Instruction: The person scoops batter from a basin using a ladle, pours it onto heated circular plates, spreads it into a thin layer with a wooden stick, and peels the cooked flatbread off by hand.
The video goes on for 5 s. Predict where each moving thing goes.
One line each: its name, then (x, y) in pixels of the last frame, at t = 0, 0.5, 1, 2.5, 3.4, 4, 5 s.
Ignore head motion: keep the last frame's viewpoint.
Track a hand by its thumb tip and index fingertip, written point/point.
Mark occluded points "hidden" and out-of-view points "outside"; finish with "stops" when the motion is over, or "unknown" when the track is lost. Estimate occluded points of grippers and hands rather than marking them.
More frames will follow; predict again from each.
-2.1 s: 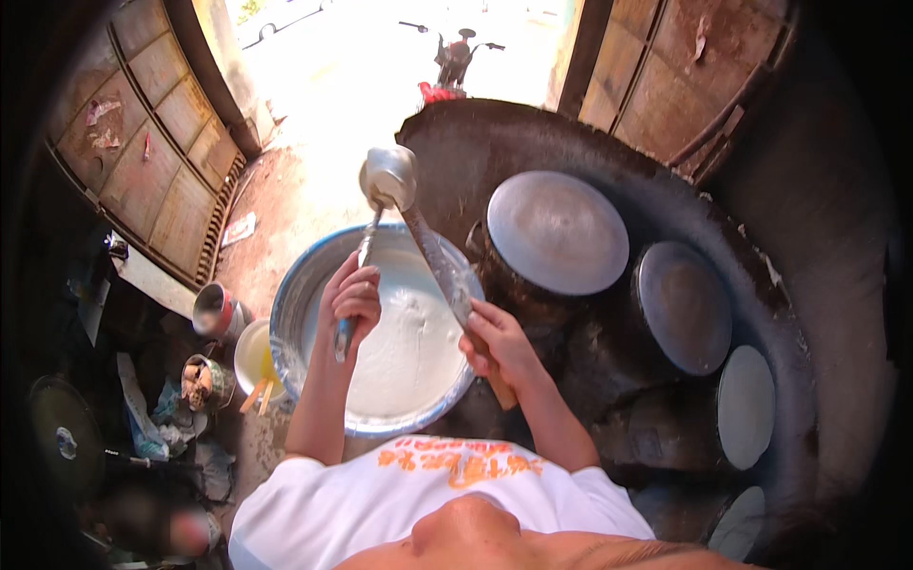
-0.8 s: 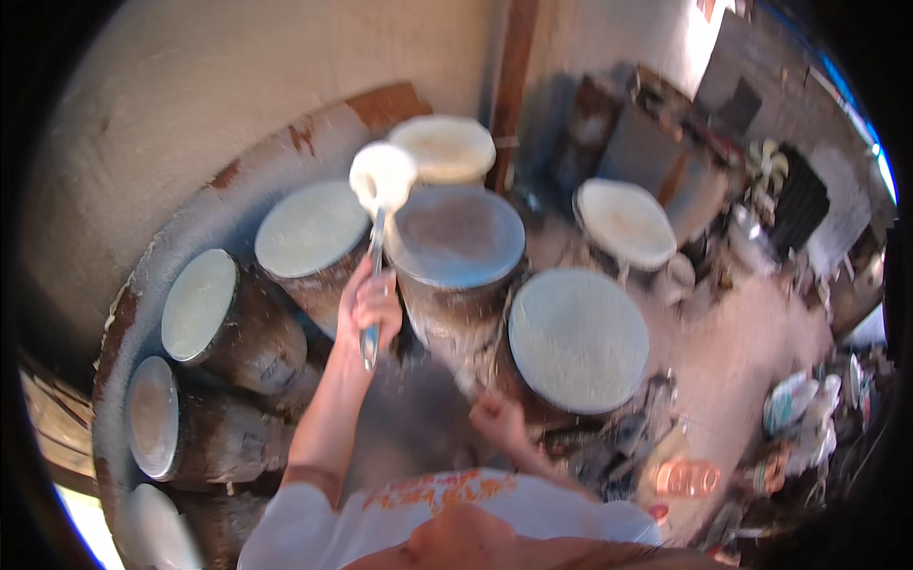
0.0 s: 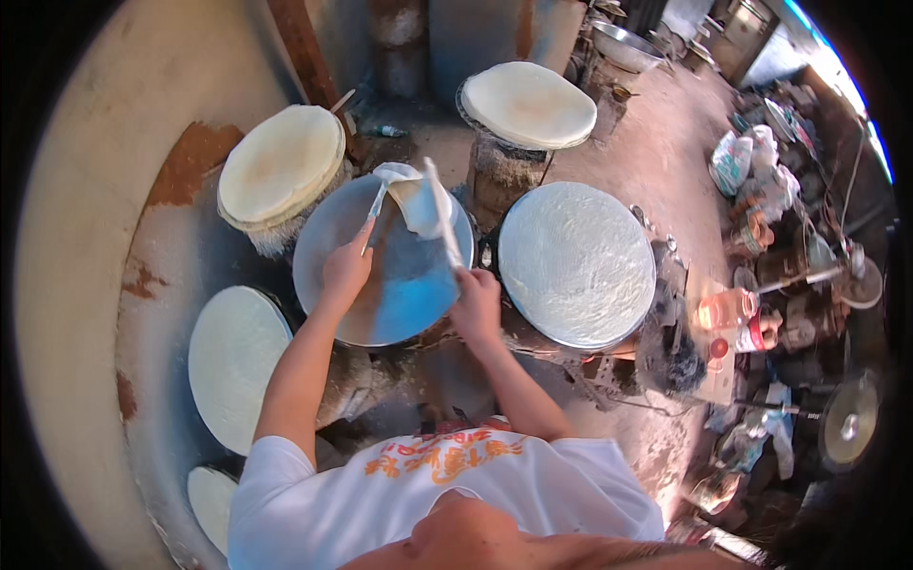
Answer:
metal ladle: (378, 202) (337, 210) (324, 231) (292, 293) (328, 355) (333, 359) (242, 432)
flat wooden spreading stick: (445, 228) (453, 246) (409, 230) (373, 246) (377, 265) (413, 245) (347, 329)
left hand: (374, 252)/(380, 219) (334, 261)/(334, 230) (320, 285)/(314, 252) (353, 340)/(315, 323) (337, 400)/(347, 410) (344, 394)/(343, 384) (253, 461)/(272, 494)
right hand: (463, 296)/(461, 271) (467, 321)/(462, 297) (448, 295)/(438, 279) (431, 254)/(410, 249) (440, 249)/(422, 249) (481, 233)/(460, 231) (346, 374)/(353, 367)

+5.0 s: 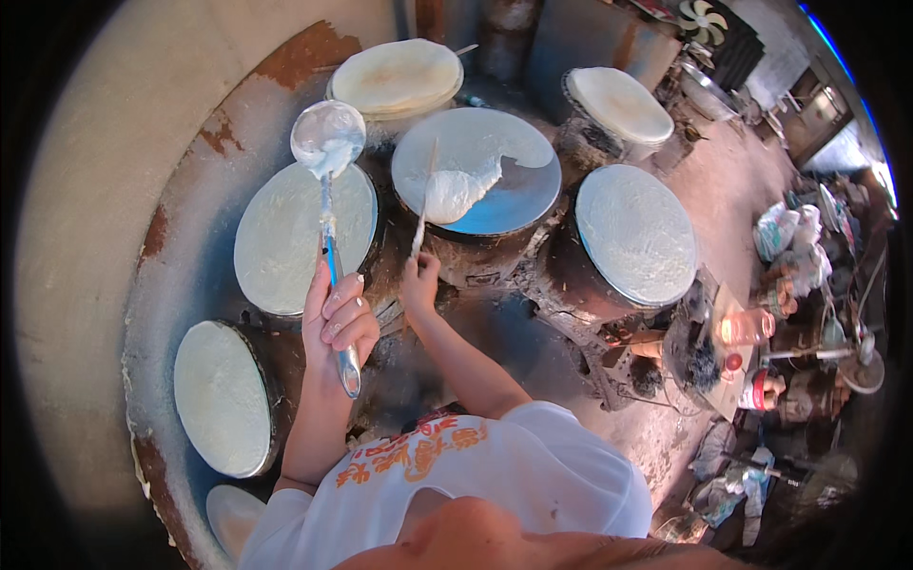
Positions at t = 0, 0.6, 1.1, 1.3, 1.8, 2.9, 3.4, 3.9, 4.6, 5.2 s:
metal ladle: (328, 221) (331, 231) (400, 164) (457, 154) (500, 137) (453, 126) (468, 168) (377, 236) outside (231, 538)
flat wooden spreading stick: (424, 221) (487, 253) (484, 222) (538, 194) (521, 164) (503, 172) (481, 198) (486, 180) (301, 517) (239, 513)
left hand: (315, 265)/(324, 301) (336, 284)/(342, 255) (410, 229)/(406, 191) (459, 205)/(452, 171) (499, 170)/(491, 146) (448, 128)/(438, 142) (465, 178)/(462, 196) (373, 268)/(386, 298) outside (247, 545)/(231, 536)
right hand: (407, 262)/(414, 261) (489, 299)/(492, 285) (531, 259)/(526, 248) (561, 239)/(554, 231) (548, 207)/(542, 193) (549, 211)/(543, 205) (510, 233)/(507, 217) (538, 221)/(529, 213) (336, 520)/(314, 511) (288, 522)/(268, 517)

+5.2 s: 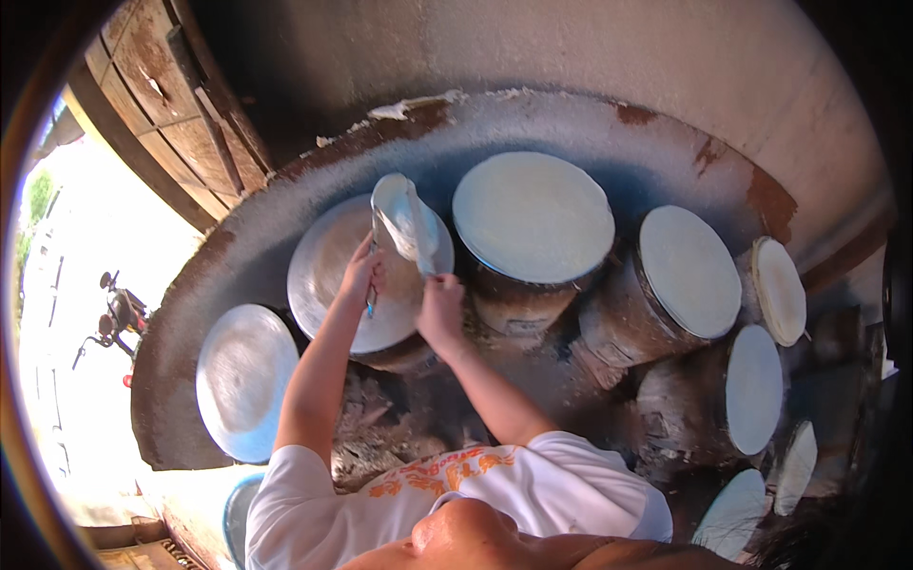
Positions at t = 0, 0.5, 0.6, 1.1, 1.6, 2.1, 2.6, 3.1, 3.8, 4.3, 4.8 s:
metal ladle: (375, 231) (337, 237) (341, 230) (297, 258) (294, 272) (323, 316) (317, 354) (303, 370) (318, 381) (327, 356) (257, 415)
flat wooden spreading stick: (424, 245) (420, 254) (402, 245) (418, 236) (413, 230) (364, 238) (342, 262) (355, 282) (402, 272) (404, 294) (338, 356)
left hand: (377, 254)/(373, 230) (338, 281)/(335, 252) (332, 284)/(330, 253) (293, 279)/(293, 275) (303, 301)/(315, 323) (327, 335)/(339, 356) (331, 367)/(318, 352) (324, 393)/(308, 378) (330, 399)/(319, 381) (343, 377)/(324, 363) (277, 442)/(262, 412)
right hand: (430, 308)/(431, 284) (439, 320)/(433, 296) (427, 306)/(419, 285) (450, 283)/(439, 268) (451, 274)/(436, 263) (412, 255)/(398, 250) (405, 258)/(394, 260) (415, 259)/(399, 261) (470, 246)/(447, 245) (479, 285)/(465, 284) (345, 375)/(349, 372)

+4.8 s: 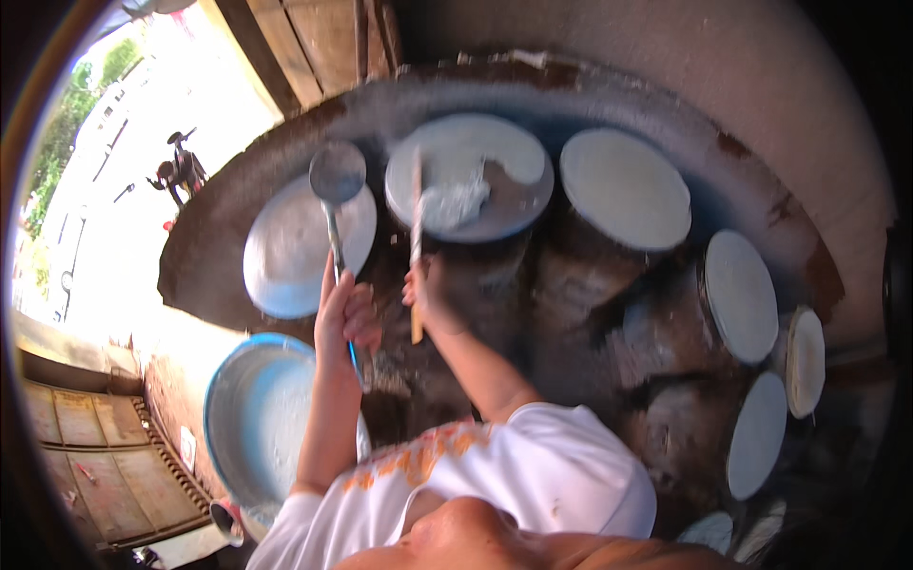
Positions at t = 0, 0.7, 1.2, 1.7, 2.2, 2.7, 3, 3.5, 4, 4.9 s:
metal ladle: (335, 242) (333, 258) (430, 208) (489, 178) (474, 155) (460, 157) (463, 181) (404, 176) (311, 216) (285, 207)
flat wooden spreading stick: (417, 242) (507, 265) (543, 251) (538, 179) (530, 184) (525, 190) (520, 238) (506, 201) (380, 208) (334, 214)
left hand: (344, 273)/(338, 244) (336, 294)/(335, 261) (436, 246)/(424, 215) (497, 211)/(481, 185) (468, 168)/(476, 156) (455, 159)/(452, 166) (469, 182)/(466, 193) (388, 183)/(383, 206) (318, 220)/(316, 222) (300, 247)/(290, 222)
right hand: (416, 261)/(419, 261) (513, 297)/(512, 287) (564, 281)/(556, 273) (560, 221)/(557, 208) (561, 225)/(557, 210) (556, 220)/(551, 210) (531, 262)/(529, 250) (523, 255)/(528, 241) (417, 274)/(420, 253) (374, 252)/(366, 237)

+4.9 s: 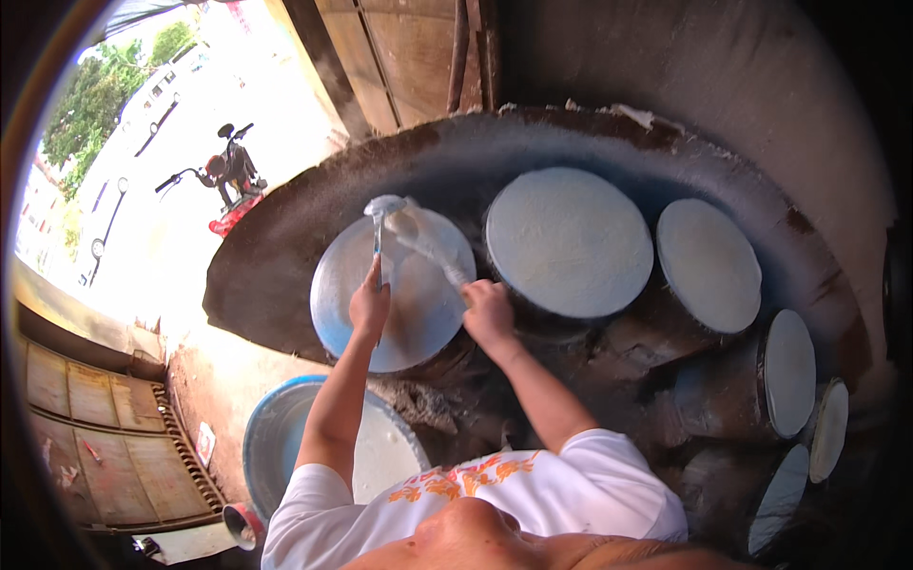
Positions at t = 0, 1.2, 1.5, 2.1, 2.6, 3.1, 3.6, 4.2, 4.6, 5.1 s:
metal ladle: (378, 239) (342, 308) (349, 310) (363, 351) (400, 366) (392, 371) (341, 368) (310, 386) (295, 416) (293, 417)
flat wooden spreading stick: (439, 259) (385, 272) (386, 249) (369, 275) (392, 299) (390, 281) (425, 323) (369, 370) (410, 377) (405, 385)
left hand: (391, 286)/(382, 257) (342, 329)/(354, 348) (350, 334)/(362, 353) (380, 380)/(377, 370) (435, 414)/(410, 395) (423, 427)/(401, 404) (345, 397)/(340, 378) (307, 393)/(308, 420) (290, 411)/(288, 440) (281, 416)/(281, 443)
right hand: (480, 308)/(473, 291) (438, 292)/(425, 284) (440, 275)/(428, 271) (430, 272)/(417, 269) (455, 277)/(434, 278) (462, 276)/(440, 274) (493, 319)/(478, 318) (395, 398)/(392, 384) (413, 405)/(417, 391) (421, 412)/(421, 399)

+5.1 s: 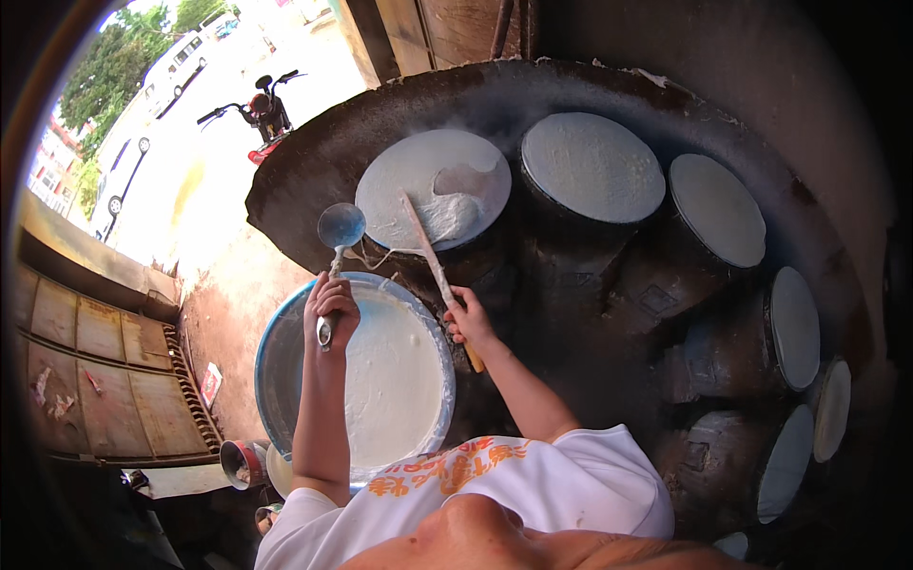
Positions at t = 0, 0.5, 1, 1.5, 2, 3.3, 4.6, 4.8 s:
metal ladle: (335, 266) (251, 358) (338, 310) (410, 229) (438, 162) (429, 207) (406, 375) (437, 369)
flat wooden spreading stick: (438, 274) (472, 264) (523, 214) (500, 168) (522, 174) (452, 227) (579, 262) (646, 252)
left hand: (322, 268)/(317, 291) (244, 367)/(246, 385) (319, 325)/(319, 345) (390, 264)/(393, 252) (414, 196)/(429, 179) (415, 222)/(415, 243) (415, 358)/(429, 362) (518, 331)/(508, 322)
right hand: (450, 300)/(451, 290) (485, 281)/(485, 271) (532, 245)/(527, 236) (512, 192)/(510, 184) (539, 219)/(537, 207) (494, 255)/(491, 239) (601, 340)/(613, 324) (730, 301)/(731, 303)

